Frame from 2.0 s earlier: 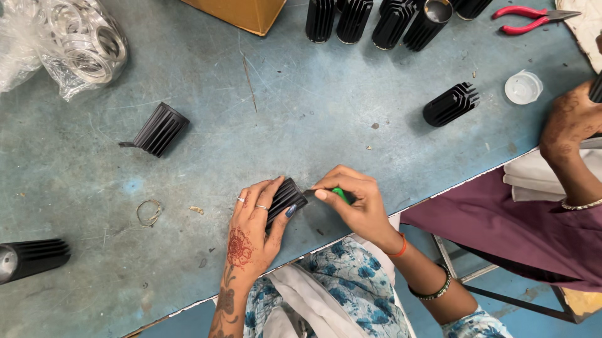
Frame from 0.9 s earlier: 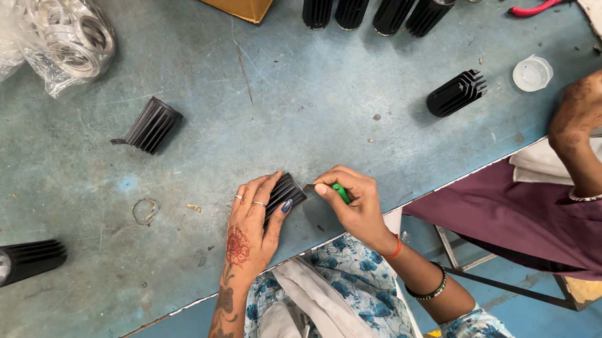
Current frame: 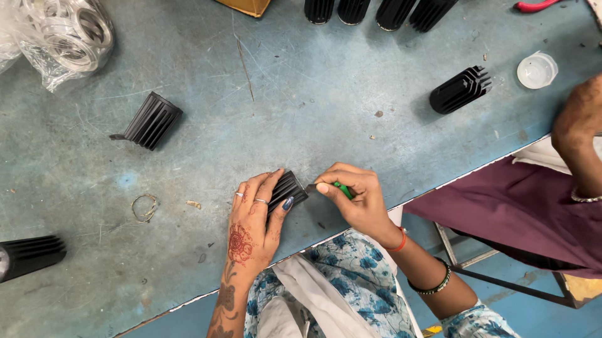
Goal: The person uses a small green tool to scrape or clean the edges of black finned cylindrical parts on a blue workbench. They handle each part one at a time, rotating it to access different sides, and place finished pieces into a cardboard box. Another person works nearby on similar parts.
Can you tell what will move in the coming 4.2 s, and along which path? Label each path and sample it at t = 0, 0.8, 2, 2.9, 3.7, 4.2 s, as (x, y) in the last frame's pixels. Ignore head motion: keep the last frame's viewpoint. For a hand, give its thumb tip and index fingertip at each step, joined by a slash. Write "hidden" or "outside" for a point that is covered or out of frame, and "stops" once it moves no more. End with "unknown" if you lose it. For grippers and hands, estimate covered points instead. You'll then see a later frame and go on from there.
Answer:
green-handled scraping knife: (337, 188) (336, 183) (336, 179) (349, 171) (328, 190) (333, 183)
left hand: (289, 199)/(280, 170) (292, 202)/(280, 170) (301, 204)/(282, 167) (310, 199)/(297, 180) (249, 168)/(250, 160) (284, 184)/(279, 172)
right hand: (319, 187)/(317, 185) (318, 183)/(318, 183) (321, 178)/(316, 181) (336, 166)/(332, 168) (316, 183)/(307, 185) (323, 182)/(314, 178)

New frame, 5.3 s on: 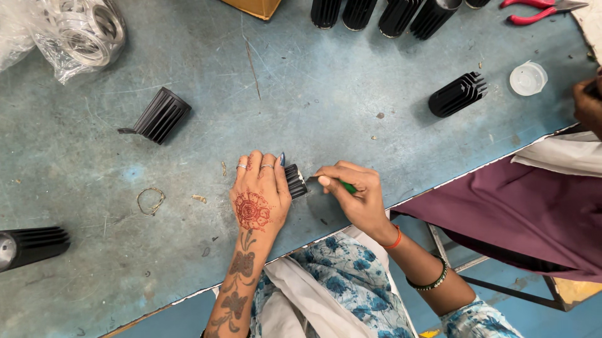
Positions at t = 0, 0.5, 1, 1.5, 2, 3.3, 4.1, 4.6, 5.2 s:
green-handled scraping knife: (340, 184) (340, 186) (331, 180) (331, 175) (332, 167) (324, 170) (336, 163) (335, 166) (330, 172)
black finned cylinder: (281, 184) (282, 183) (279, 177) (278, 169) (275, 174) (269, 166) (280, 174) stops
left hand: (280, 161)/(275, 165) (279, 159)/(274, 164) (277, 147)/(270, 155) (268, 129)/(265, 142) (291, 152)/(277, 156) (197, 172)/(192, 146) (283, 155)/(278, 153) stops
right hand: (322, 179)/(316, 175) (319, 181)/(315, 179) (326, 179)/(314, 175) (328, 173)/(319, 169) (317, 165)/(311, 167) (308, 169)/(303, 169) (321, 160)/(317, 160) (318, 163)/(317, 163) (319, 173)/(315, 171)

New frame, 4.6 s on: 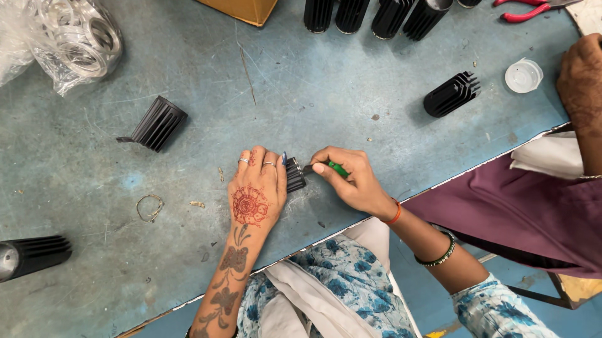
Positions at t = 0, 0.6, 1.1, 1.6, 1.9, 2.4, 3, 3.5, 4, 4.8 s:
green-handled scraping knife: (332, 168) (327, 174) (329, 172) (328, 170) (327, 170) (329, 170) (329, 170) (327, 179) (332, 167) (324, 165)
left hand: (282, 160)/(276, 162) (280, 156)/(273, 160) (286, 145)/(273, 151) (288, 144)/(273, 158) (287, 144)/(272, 156) (287, 143)/(273, 158) (287, 143)/(274, 156) (284, 138)/(274, 152) (285, 139)/(273, 155) (286, 157)/(284, 156)
right hand: (315, 166)/(314, 166) (316, 176)/(312, 174) (322, 170)/(319, 167) (318, 167)/(317, 164) (318, 167)/(316, 164) (318, 166)/(316, 164) (318, 168)/(316, 166) (313, 181)/(307, 178) (319, 163)/(316, 159) (311, 165)/(309, 161)

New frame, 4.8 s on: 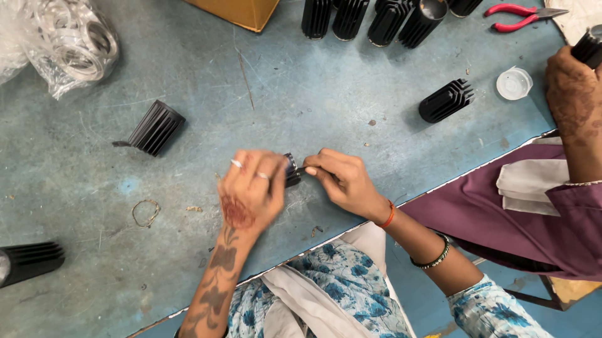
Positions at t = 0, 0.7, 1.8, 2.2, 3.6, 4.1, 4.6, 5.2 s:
green-handled scraping knife: (322, 170) (329, 168) (316, 175) (315, 177) (337, 168) (332, 172) stops
left hand: (285, 161)/(282, 161) (254, 171)/(255, 169) (295, 189)/(293, 175) (291, 179)/(287, 170) (279, 157)/(274, 157) (284, 163)/(278, 163) stops
right hand: (309, 170)/(307, 166) (315, 164)/(311, 161) (302, 175)/(300, 170) (302, 177)/(299, 171) (323, 163)/(323, 161) (318, 171)/(317, 170) (318, 172)/(318, 173) (316, 176)/(313, 174)

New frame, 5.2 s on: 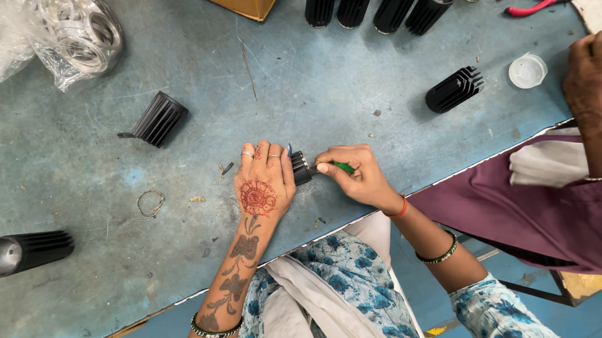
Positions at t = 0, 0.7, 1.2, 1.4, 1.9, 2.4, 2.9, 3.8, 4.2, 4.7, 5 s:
green-handled scraping knife: (337, 167) (333, 170) (328, 174) (337, 169) (341, 173) (341, 174) (340, 171) (324, 174) (323, 174) (329, 168) (342, 175)
left hand: (287, 152)/(280, 155) (281, 144)/(277, 151) (281, 138)/(274, 143) (283, 142)/(277, 147) (291, 157)/(287, 155) (292, 157)/(287, 156) (291, 155)/(286, 156) (261, 147)/(266, 150) (205, 172)/(199, 176) (287, 183)/(289, 143) (291, 172)/(259, 119)
right hand: (319, 167)/(317, 166) (323, 167)/(320, 165) (320, 173)/(317, 169) (328, 165)/(327, 163) (327, 168)/(326, 168) (326, 169)/(325, 168) (323, 166)/(322, 165) (312, 172)/(309, 167) (310, 172)/(308, 167) (315, 164)/(314, 160) (332, 171)/(326, 169)

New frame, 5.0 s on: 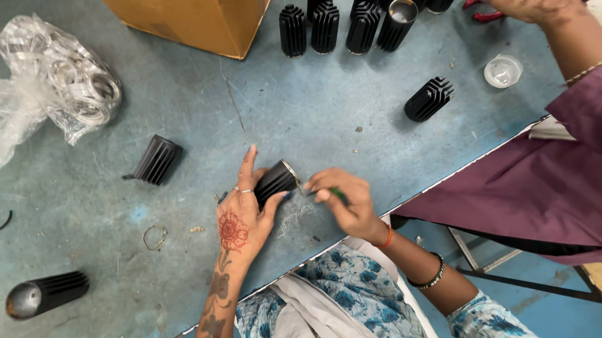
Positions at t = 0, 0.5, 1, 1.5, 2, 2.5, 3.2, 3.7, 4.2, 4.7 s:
green-handled scraping knife: (332, 192) (319, 190) (314, 194) (303, 199) (306, 199) (342, 173) (322, 173) (312, 171) (314, 169) (319, 171)
black finned cylinder: (275, 183) (245, 174) (313, 74) (317, 61) stops
black finned cylinder: (428, 100) (428, 100) (428, 100) (428, 100) (403, 99) (285, 147) (270, 173) stops
left hand: (285, 193)/(249, 148) (242, 181)/(209, 135) (300, 75)/(330, 15) (377, 88)/(381, 66) (393, 114)/(401, 83) (288, 152)/(278, 131) (272, 146)/(273, 159) (260, 138)/(270, 155) (263, 139)/(277, 155) (257, 139)/(276, 157)
right hand: (322, 189)/(317, 187) (304, 187)/(304, 188) (300, 189)/(300, 187) (296, 198)/(296, 195) (295, 195)/(301, 196) (329, 168)/(327, 168) (310, 169)/(307, 164) (301, 169)/(299, 165) stops

